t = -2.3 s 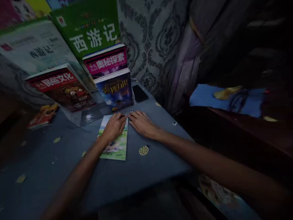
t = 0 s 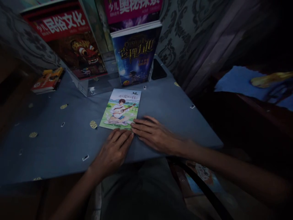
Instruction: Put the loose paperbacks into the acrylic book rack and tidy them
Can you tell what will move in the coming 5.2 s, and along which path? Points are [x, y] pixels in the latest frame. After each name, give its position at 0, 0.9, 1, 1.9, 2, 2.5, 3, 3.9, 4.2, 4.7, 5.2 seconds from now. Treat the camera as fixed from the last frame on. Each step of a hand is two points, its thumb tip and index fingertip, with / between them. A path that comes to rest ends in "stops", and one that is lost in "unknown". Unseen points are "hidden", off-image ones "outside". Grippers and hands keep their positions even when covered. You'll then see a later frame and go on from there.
green paperback with guitar-playing boy cover: [122, 109] [122, 109] [122, 109] [122, 109] [122, 109] [122, 109] [122, 109] [122, 109] [121, 114] [120, 102] [128, 116]
left hand: [127, 145]/[137, 135] [103, 135]/[110, 124] [104, 135]/[110, 125] [102, 136]/[107, 126] [103, 135]/[107, 126] [113, 116]/[116, 115] [117, 97]/[121, 92] [118, 103]/[119, 96] [113, 106]/[113, 97] [115, 90]/[117, 86] [110, 127]/[120, 123]
right hand: [139, 137]/[129, 132] [131, 138]/[120, 134] [124, 138]/[114, 134] [109, 112]/[105, 103] [111, 106]/[108, 98] [114, 99]/[111, 94] [125, 96]/[116, 91] [132, 102]/[129, 93] [129, 109]/[129, 96] [135, 91]/[137, 76] [151, 133]/[146, 137]

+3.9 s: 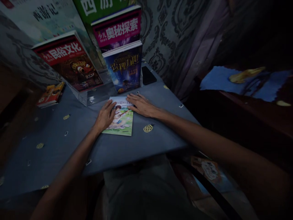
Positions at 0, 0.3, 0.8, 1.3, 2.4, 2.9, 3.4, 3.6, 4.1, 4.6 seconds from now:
green paperback with guitar-playing boy cover: [119, 116] [119, 119] [116, 109] [123, 120] stops
left hand: [115, 110]/[116, 103] [111, 113]/[110, 104] [109, 100]/[112, 95] [109, 131]/[118, 127] [110, 120]/[112, 112] [110, 119]/[111, 112] [123, 107]/[125, 101] [126, 106]/[128, 100] [127, 108]/[131, 103] [134, 120]/[140, 115]
right hand: [127, 107]/[124, 100] [125, 114]/[124, 103] [128, 98]/[129, 85] [144, 133]/[141, 137] [111, 119]/[109, 107] [125, 114]/[124, 99] [132, 102]/[125, 94] [132, 102]/[125, 92] [133, 102]/[124, 96] [133, 103]/[124, 97]

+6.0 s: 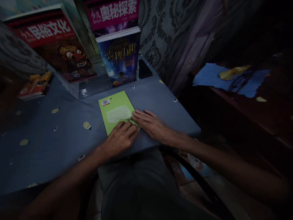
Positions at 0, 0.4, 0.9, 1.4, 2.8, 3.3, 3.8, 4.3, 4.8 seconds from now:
green paperback with guitar-playing boy cover: [118, 114] [118, 114] [118, 114] [118, 114] [122, 128] [125, 125] [97, 110] [101, 105] [100, 103]
left hand: [136, 133]/[139, 129] [125, 143]/[129, 134] [110, 151]/[116, 140] [110, 149]/[116, 140] [111, 136]/[121, 130] [103, 123]/[110, 124] [71, 108]/[87, 111] [82, 110]/[91, 106] [85, 110]/[89, 103]
right hand: [141, 127]/[129, 119] [142, 135]/[131, 126] [133, 140]/[124, 132] [112, 121]/[106, 115] [133, 147]/[124, 127] [138, 133]/[130, 125] [108, 113]/[110, 118] [112, 113]/[118, 117] [110, 113]/[118, 117]

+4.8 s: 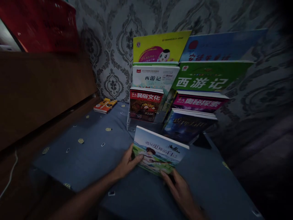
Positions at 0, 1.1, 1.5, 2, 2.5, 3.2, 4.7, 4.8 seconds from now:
green paperback with guitar-playing boy cover: [156, 155] [154, 153] [153, 155] [150, 158] [147, 156] [143, 162] [154, 158] [154, 157]
left hand: [143, 155]/[143, 146] [143, 158]/[141, 144] [141, 160]/[142, 146] [133, 97]/[127, 93] [139, 94]/[135, 94] [138, 94]/[134, 95] [133, 115]/[129, 114] [134, 123]/[132, 129]
right hand: [161, 171]/[163, 178] [160, 170]/[158, 168] [161, 171]/[160, 175] [164, 174]/[157, 174] [168, 175]/[160, 174] [167, 175]/[159, 178] [162, 175]/[164, 183] [163, 175]/[164, 183]

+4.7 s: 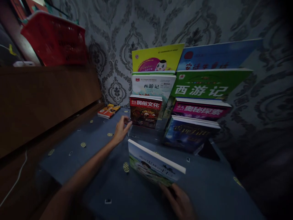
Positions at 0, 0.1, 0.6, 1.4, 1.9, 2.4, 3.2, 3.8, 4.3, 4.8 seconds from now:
green paperback with guitar-playing boy cover: [153, 166] [153, 166] [155, 166] [141, 110] [141, 102] [145, 104] [145, 107] [147, 107] [146, 106] [147, 108]
left hand: [132, 121]/[129, 120] [132, 129]/[132, 135] [135, 166]/[140, 166] [132, 116]/[131, 112] [131, 109]/[130, 106] [133, 110]/[131, 110] [133, 109]/[128, 100] [135, 96]/[141, 88] [133, 93]/[137, 87] [136, 94]/[138, 88]
right hand: [161, 185]/[163, 195] [161, 186]/[164, 195] [160, 183]/[162, 194] [153, 122]/[152, 124] [152, 113]/[152, 114] [154, 115]/[155, 114] [158, 113]/[163, 97] [164, 104]/[163, 88] [161, 96]/[155, 89] [162, 95]/[157, 91]

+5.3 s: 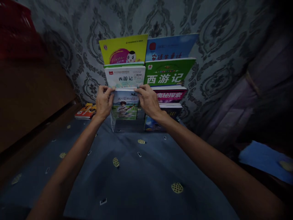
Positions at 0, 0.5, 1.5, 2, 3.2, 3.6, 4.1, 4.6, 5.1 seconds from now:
left hand: [112, 94]/[115, 90] [112, 98]/[113, 89] [112, 101]/[107, 88] [111, 102]/[106, 89] stops
right hand: [138, 93]/[132, 92] [135, 106]/[140, 92] [132, 112]/[133, 102] [133, 112]/[133, 102] [131, 109]/[135, 95] [131, 105]/[136, 90] [131, 106]/[137, 89] [133, 106]/[136, 89] [135, 110]/[135, 97]

